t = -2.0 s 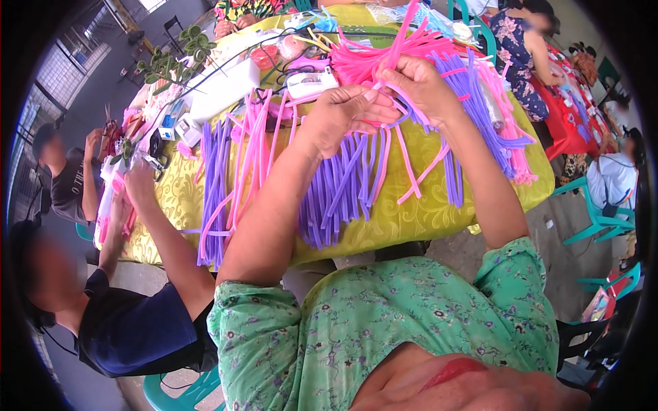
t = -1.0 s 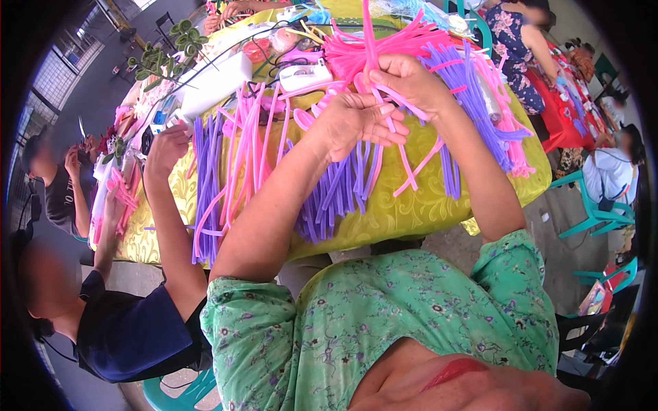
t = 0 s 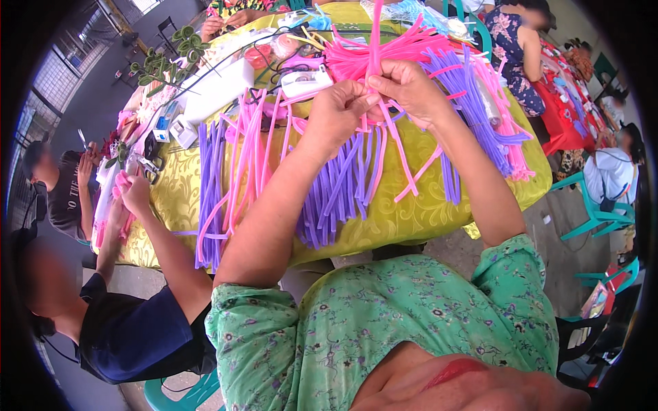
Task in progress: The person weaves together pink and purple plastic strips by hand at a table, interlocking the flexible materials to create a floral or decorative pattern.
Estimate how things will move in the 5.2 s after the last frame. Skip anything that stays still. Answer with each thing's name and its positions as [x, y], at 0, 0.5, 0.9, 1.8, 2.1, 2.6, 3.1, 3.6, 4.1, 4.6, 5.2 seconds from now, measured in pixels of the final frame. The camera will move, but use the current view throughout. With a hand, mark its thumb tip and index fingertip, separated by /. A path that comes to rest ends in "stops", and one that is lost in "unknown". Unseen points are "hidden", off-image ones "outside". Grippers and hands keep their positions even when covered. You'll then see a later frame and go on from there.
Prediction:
left hand: [374, 95]/[377, 98] [359, 93]/[361, 98] [360, 89]/[365, 93] [359, 86]/[366, 92] [363, 86]/[368, 92] [364, 88]/[372, 92] [364, 88]/[373, 93] [370, 85]/[374, 91] [369, 97]/[368, 94] [371, 98]/[368, 98] [369, 103]/[362, 106]

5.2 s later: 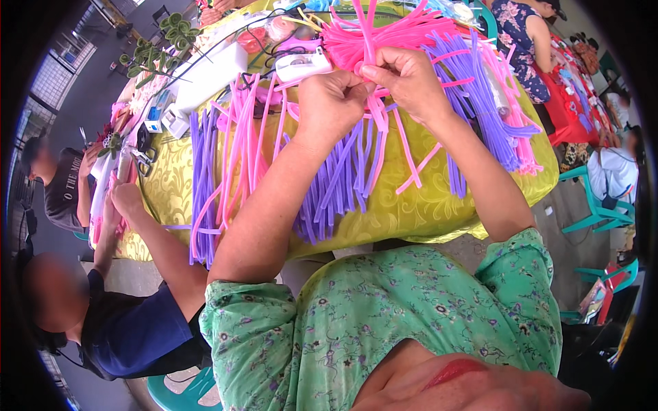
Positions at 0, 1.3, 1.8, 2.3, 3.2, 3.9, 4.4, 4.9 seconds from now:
bundle of woven pink pipe cleaners: [369, 72] [377, 66] [378, 68] [354, 66] [364, 67] [405, 89] [404, 86] [403, 92]
single light pink pipe cleaner: [407, 153] [407, 153] [407, 153] [407, 153] [407, 90] hidden hidden hidden
left hand: [369, 87]/[362, 90] [392, 101]/[387, 95] [378, 82]/[379, 86] [358, 68]/[358, 70] [370, 73]/[375, 75] [392, 103]/[391, 100] [391, 104]/[389, 100] [392, 107]/[387, 105]
right hand: [367, 73]/[366, 76] [373, 63]/[370, 62] [383, 63]/[372, 62] [406, 144]/[426, 138] [425, 91]/[425, 85] [399, 77]/[392, 67] [387, 76]/[378, 66] [383, 78]/[385, 78]

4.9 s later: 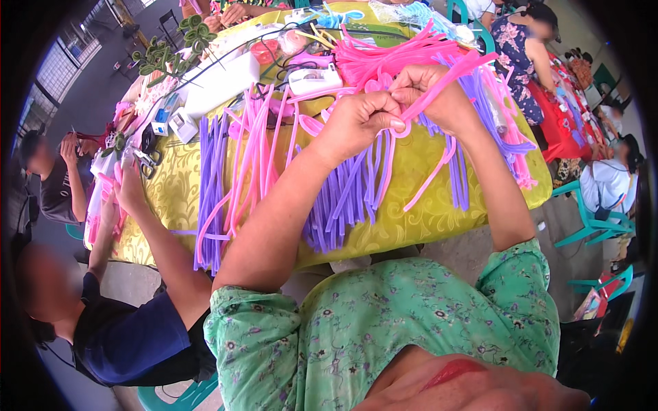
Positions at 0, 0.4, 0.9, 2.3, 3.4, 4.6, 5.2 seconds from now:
bundle of woven pink pipe cleaners: [412, 111] [409, 111] [415, 113] [404, 95] [401, 95] [388, 87] [410, 117]
left hand: [401, 124]/[397, 122] [397, 125]/[397, 123] [400, 132]/[398, 126] [378, 112]/[387, 104] [376, 109]/[388, 102] [387, 101]/[386, 95] [398, 135]/[395, 131]
right hand: [394, 97]/[396, 97] [399, 83]/[403, 85] [402, 80]/[405, 87] [418, 75]/[415, 79] [412, 84]/[409, 84] [400, 85]/[391, 80] [403, 90]/[397, 94]

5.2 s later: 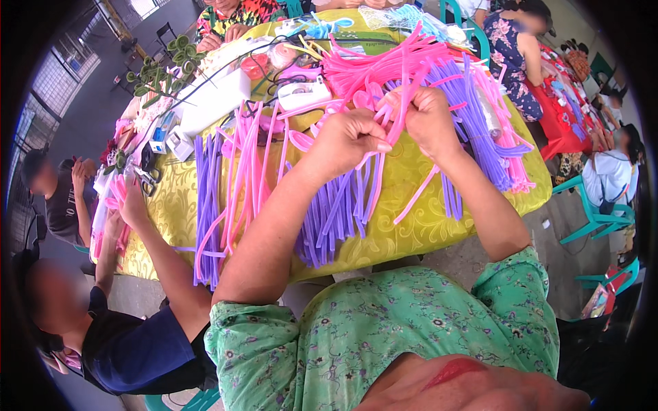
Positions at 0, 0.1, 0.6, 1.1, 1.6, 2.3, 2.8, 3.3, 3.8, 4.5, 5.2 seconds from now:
bundle of woven pink pipe cleaners: [397, 127] [397, 132] [405, 136] [396, 128] [348, 103] [361, 108] [358, 99] [367, 101] [377, 102] [386, 113] [388, 113]
left hand: [386, 147]/[383, 143] [389, 154]/[386, 151] [400, 157]/[396, 155] [394, 142]/[401, 141] [348, 105]/[368, 91] [365, 117]/[378, 99] [365, 107]/[374, 93] [370, 114]/[371, 117] [371, 122]/[369, 124] [373, 137]/[370, 136] [372, 138]/[372, 139]
right hand: [389, 100]/[383, 105] [387, 104]/[384, 108] [386, 100]/[384, 109] [381, 109]/[373, 112] [375, 106]/[360, 117] [372, 114]/[361, 114] [375, 108]/[367, 106] [407, 79]/[402, 76] [422, 68]/[415, 66] [433, 65]/[429, 60] [428, 69]/[425, 60]

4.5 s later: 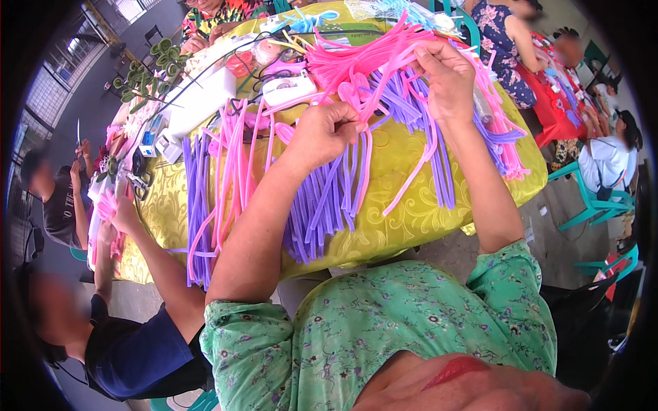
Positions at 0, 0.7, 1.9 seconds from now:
bundle of woven pink pipe cleaners: [372, 103] [374, 103] [353, 93]
left hand: [360, 128]/[357, 127] [358, 129]/[358, 130] [352, 102]/[358, 104]
right hand: [418, 51]/[414, 47] [413, 56]/[410, 47] [364, 101]/[359, 94]

